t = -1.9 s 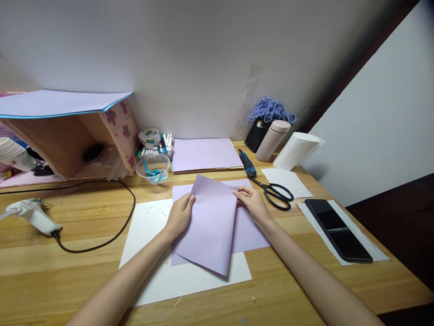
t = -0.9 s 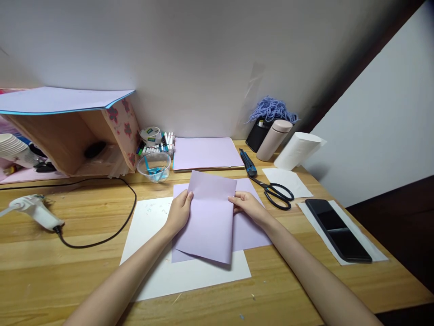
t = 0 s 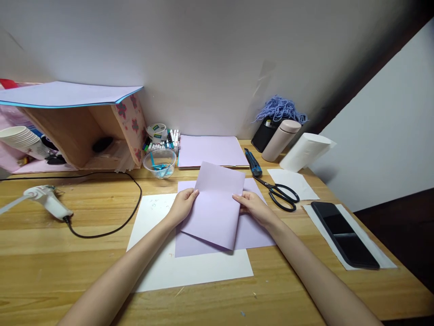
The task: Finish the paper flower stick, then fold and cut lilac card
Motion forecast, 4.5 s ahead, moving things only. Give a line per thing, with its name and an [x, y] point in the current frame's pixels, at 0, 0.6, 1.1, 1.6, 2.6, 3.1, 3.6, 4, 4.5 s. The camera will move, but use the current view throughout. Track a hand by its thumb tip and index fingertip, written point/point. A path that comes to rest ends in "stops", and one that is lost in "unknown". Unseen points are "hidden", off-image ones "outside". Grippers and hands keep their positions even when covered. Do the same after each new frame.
creased lilac card sheet: [214, 206] [215, 202] [215, 195] [214, 189] [215, 180] [215, 180] [219, 188] [233, 172] [232, 175]
left hand: [200, 190]/[196, 201] [199, 190]/[197, 199] [200, 192]/[199, 198] [198, 189]/[197, 196] [198, 190]/[197, 198] [198, 189]/[196, 198] [200, 190]/[195, 198] [229, 206]/[223, 208] [221, 203]/[220, 217]
right hand: [232, 195]/[231, 200] [230, 195]/[230, 199] [229, 198]/[227, 203] [227, 200]/[229, 204] [226, 204]/[227, 212] [225, 212]/[226, 223] [228, 205]/[234, 217] [225, 197]/[225, 214] [221, 206]/[220, 209]

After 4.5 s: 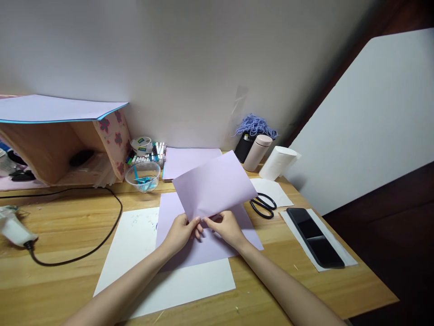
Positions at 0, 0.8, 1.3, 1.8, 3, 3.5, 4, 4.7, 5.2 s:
creased lilac card sheet: [214, 187] [211, 186] [209, 186] [206, 185] [207, 183] [204, 183] [201, 181] [193, 189] [214, 178]
left hand: [203, 215]/[203, 230] [203, 216]/[201, 232] [203, 216]/[204, 226] [200, 214]/[201, 229] [200, 214]/[203, 228] [199, 214]/[202, 226] [192, 205]/[194, 208] [191, 213]/[191, 226] [173, 197]/[174, 200]
right hand: [204, 218]/[203, 222] [206, 221]/[202, 215] [224, 194]/[225, 203] [251, 183]/[240, 184] [223, 200]/[222, 202] [242, 186]/[237, 190] [220, 199]/[222, 202] [212, 208]/[216, 213] [230, 197]/[233, 199]

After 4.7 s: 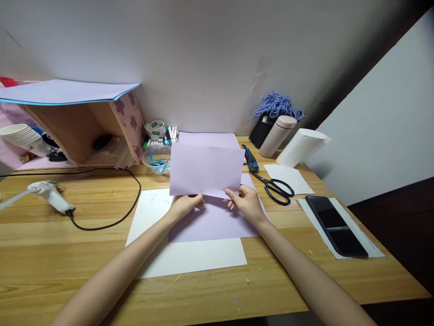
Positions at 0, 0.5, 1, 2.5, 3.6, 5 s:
creased lilac card sheet: [206, 171] [228, 161] [219, 170] [216, 174] [220, 161] [207, 176]
left hand: [204, 194]/[204, 206] [186, 178]/[187, 182] [205, 186]/[207, 202] [194, 183]/[187, 197] [187, 184]/[177, 171] [218, 183]/[212, 188]
right hand: [225, 190]/[230, 196] [245, 180]/[247, 182] [233, 184]/[231, 183] [238, 184]/[242, 189] [224, 170]/[227, 172] [234, 194]/[214, 189]

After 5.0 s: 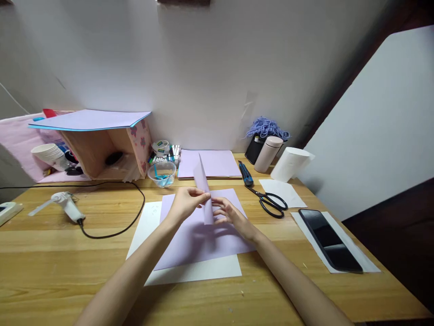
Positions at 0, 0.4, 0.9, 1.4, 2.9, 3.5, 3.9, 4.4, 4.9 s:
creased lilac card sheet: [204, 188] [211, 198] [207, 214] [219, 204] [207, 222] [234, 202] [230, 198] [207, 216] [208, 216]
left hand: [212, 194]/[209, 198] [227, 206]/[221, 211] [221, 214]/[214, 212] [220, 218]/[219, 204] [202, 198]/[199, 190] [208, 216]/[194, 197] unknown
right hand: [226, 203]/[211, 200] [233, 191]/[217, 197] [219, 208]/[220, 211] [220, 204]/[220, 204] [239, 199]/[246, 206] [273, 179]/[274, 178] [269, 181]/[270, 182] [237, 194]/[238, 197] [236, 193]/[243, 202]

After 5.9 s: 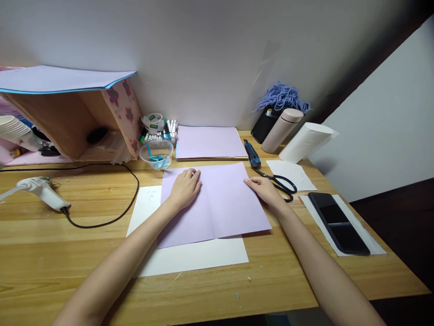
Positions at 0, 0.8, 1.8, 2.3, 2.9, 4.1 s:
creased lilac card sheet: [210, 201] [212, 195] [213, 194] [213, 195] [218, 193] [221, 197]
right hand: [244, 180]/[249, 189] [243, 177]/[247, 186] [245, 184]/[247, 192] [247, 187]/[247, 193] [249, 185]/[251, 191] [236, 179]/[233, 175]

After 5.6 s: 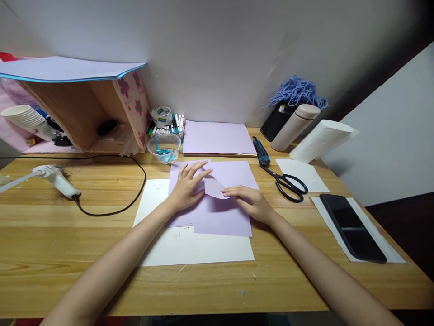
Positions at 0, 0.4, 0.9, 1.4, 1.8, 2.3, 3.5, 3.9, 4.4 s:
creased lilac card sheet: [216, 186] [212, 160] [239, 189] [236, 196] [235, 194] [236, 195] [231, 183] stops
left hand: [202, 186]/[210, 172] [195, 167]/[192, 178] [220, 196]/[215, 207] [247, 228]/[248, 259] [217, 198]/[219, 183] [217, 198]/[219, 183] [218, 199]/[217, 176] stops
right hand: [236, 198]/[224, 196] [276, 171]/[240, 177] [254, 174]/[242, 177] [251, 181]/[247, 171] [250, 179]/[244, 168] [249, 176]/[250, 170] [237, 201]/[224, 195] stops

